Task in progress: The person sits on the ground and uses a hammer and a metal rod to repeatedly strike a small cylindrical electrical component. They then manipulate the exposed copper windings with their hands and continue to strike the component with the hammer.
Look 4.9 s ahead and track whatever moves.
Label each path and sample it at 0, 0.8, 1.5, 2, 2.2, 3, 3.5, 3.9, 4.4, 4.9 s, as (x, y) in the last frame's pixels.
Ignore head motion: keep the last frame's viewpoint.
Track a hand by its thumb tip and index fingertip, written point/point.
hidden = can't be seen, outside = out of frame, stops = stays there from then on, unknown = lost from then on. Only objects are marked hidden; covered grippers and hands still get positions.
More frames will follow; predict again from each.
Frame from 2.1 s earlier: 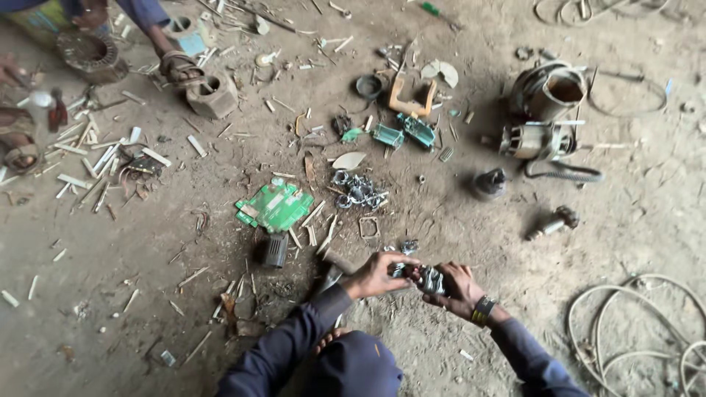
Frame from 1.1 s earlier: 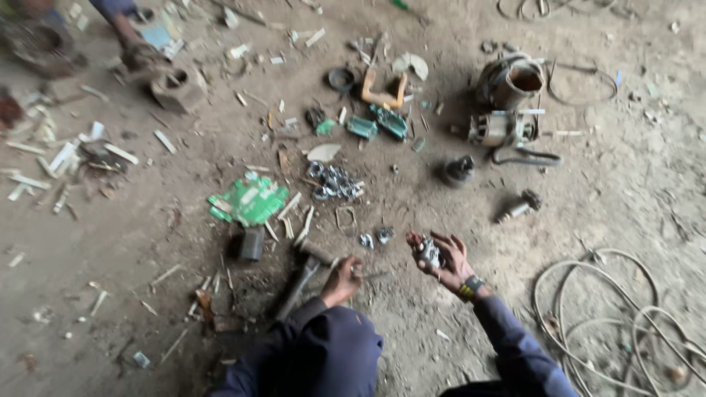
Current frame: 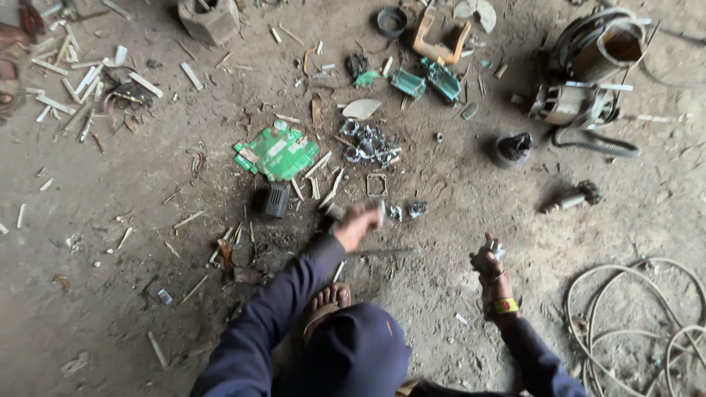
small cylindrical motor part with copper windings: (492, 256) (498, 281) (479, 264) (463, 257) (462, 251) (495, 257) (514, 275) (510, 269) (501, 263) (506, 277)
small shiny metal fragment: (417, 208) (417, 208) (396, 209) hidden hidden hidden hidden hidden hidden hidden
left hand: (380, 213)/(381, 209) (412, 219)/(418, 200) (404, 204)/(403, 189) (383, 267)/(377, 246) (385, 302)/(383, 293) (486, 285)/(491, 232) (494, 297)/(506, 251) (499, 293)/(504, 246) (498, 285)/(516, 253) (496, 293)/(509, 261)
right hand: (489, 254)/(480, 245) (494, 280)/(485, 276) (471, 256)/(464, 262) (452, 261)/(454, 250) (445, 264)/(468, 242) (478, 269)/(505, 239) (485, 279)/(531, 253) (485, 270)/(523, 245) (474, 253)/(507, 227) (471, 275)/(499, 243)

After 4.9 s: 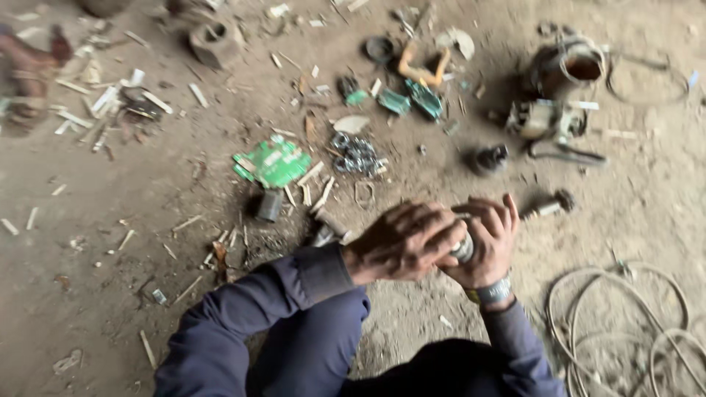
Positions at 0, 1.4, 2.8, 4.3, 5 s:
small cylindrical motor part with copper windings: (460, 245) (442, 248) (439, 258) (442, 257) (444, 254)
left hand: (452, 259)/(458, 227) (438, 259)/(452, 230) (440, 277)/(448, 249) (427, 281)/(449, 246) (434, 276)/(458, 235)
right hand: (432, 246)/(456, 219) (431, 238)/(457, 226) (422, 267)/(439, 237) (428, 256)/(447, 235) (430, 259)/(448, 230)

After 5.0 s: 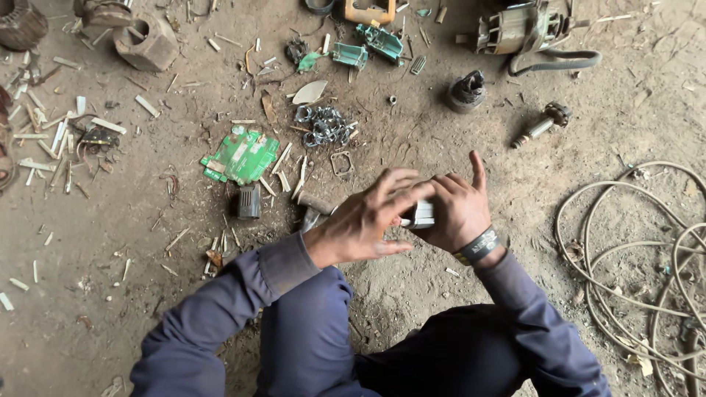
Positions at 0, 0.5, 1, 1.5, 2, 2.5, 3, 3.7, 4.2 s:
small cylindrical motor part with copper windings: (419, 215) (414, 208) (418, 203) (440, 197) (398, 210) (392, 229) (408, 228) (399, 229) (398, 228)
long thin metal rod: hidden hidden hidden (355, 229) (355, 229) (346, 233) (357, 228) (357, 229) (344, 193)
left hand: (411, 243)/(424, 195) (411, 225)/(413, 182) (416, 222)/(420, 180) (346, 233)/(339, 207) (334, 239)/(336, 234) (325, 239)/(327, 235) (343, 236)/(342, 231) (345, 231)/(343, 230) (332, 207)/(337, 192)
right hand: (410, 222)/(420, 188) (409, 203)/(422, 184) (412, 204)/(427, 181) (419, 213)/(441, 191) (395, 221)/(413, 203) (381, 240)/(408, 226) (395, 231)/(424, 231) (384, 231)/(416, 231) (385, 229)/(415, 229)

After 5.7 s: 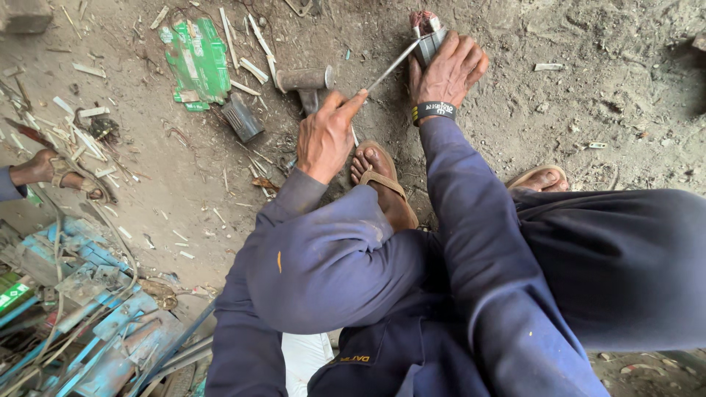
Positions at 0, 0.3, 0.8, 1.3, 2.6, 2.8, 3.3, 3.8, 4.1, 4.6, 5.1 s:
small cylindrical motor part with copper windings: (429, 39) (430, 38) (428, 37) (429, 37) (419, 37) (421, 41) (418, 38) (416, 40) (388, 61) (377, 71) (379, 43)
long thin metal rod: (375, 84) (376, 83) (380, 76) (380, 79) (353, 71) (363, 86) (353, 47) (343, 10) (308, 64) (315, 82) (321, 96)
left hand: (343, 115)/(363, 90) (344, 114)/(362, 90) (372, 95)/(373, 82) (365, 97)/(377, 76) (327, 88)/(338, 67) (348, 115)/(357, 94) unknown
right hand: (409, 59)/(457, 24) (408, 56)/(456, 22) (406, 52)/(456, 17) (408, 50)/(453, 15) (402, 54)/(444, 9) (406, 59)/(446, 15) (430, 36)/(441, 2) (406, 51)/(433, 10) (389, 61)/(399, 32) (379, 81)/(380, 48) (378, 62)/(387, 4)

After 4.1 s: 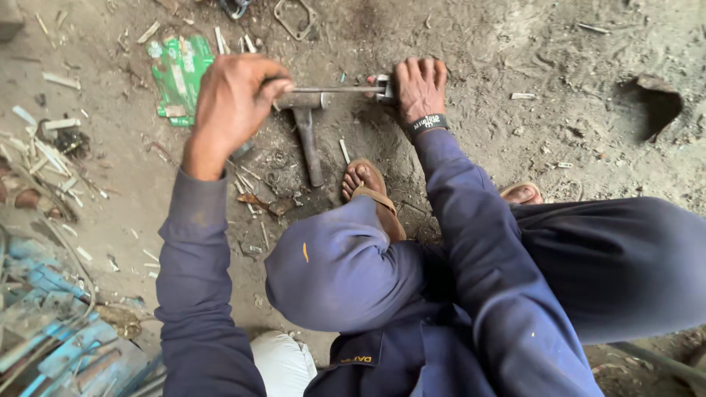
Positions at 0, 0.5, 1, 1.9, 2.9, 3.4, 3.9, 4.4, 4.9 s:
small cylindrical motor part with copper windings: (385, 88) (372, 96) (376, 71) (385, 57) (378, 58) (388, 48) (390, 49) (387, 40) (380, 43)
long thin metal rod: (318, 89) (321, 106) (324, 119) (342, 127) (327, 85) (339, 110) (362, 110) (353, 91) (342, 104)
left hand: (290, 82)/(285, 77) (194, 50)/(199, 56) (291, 168)/(297, 142) (320, 172)/(325, 148) (315, 136)/(314, 113) (316, 161)/(320, 136) (352, 158)/(349, 138) (343, 132)/(339, 112) (324, 162)/(323, 133)
right hand: (386, 88)/(396, 62) (374, 105)/(377, 76) (374, 88)/(384, 37) (375, 73)/(402, 28) (373, 67)/(397, 31) (368, 63)/(405, 18) (374, 66)/(407, 21) (366, 54)/(400, 18) (362, 64)/(400, 30)

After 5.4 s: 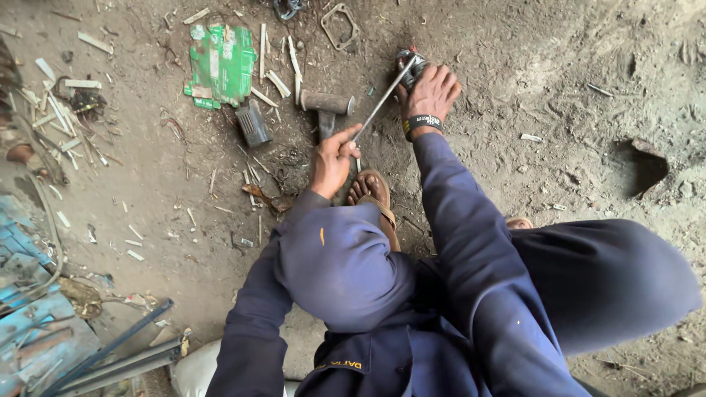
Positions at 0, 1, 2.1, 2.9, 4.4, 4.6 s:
small cylindrical motor part with copper windings: (411, 68) (397, 76) (401, 71) (395, 61) (405, 61) (409, 57)
long thin metal rod: (375, 111) (371, 58) (365, 119) (354, 108) (367, 126) (373, 114)
left hand: (352, 142)/(359, 121) (352, 99)/(355, 76) (348, 158)/(348, 144) (350, 125)/(345, 116) (355, 159)/(354, 147) (359, 156)/(358, 141)
right hand: (392, 77)/(432, 53) (384, 83)/(414, 54) (384, 84)/(419, 59) (376, 70)/(415, 36) (390, 81)/(419, 48) (390, 72)/(424, 49)

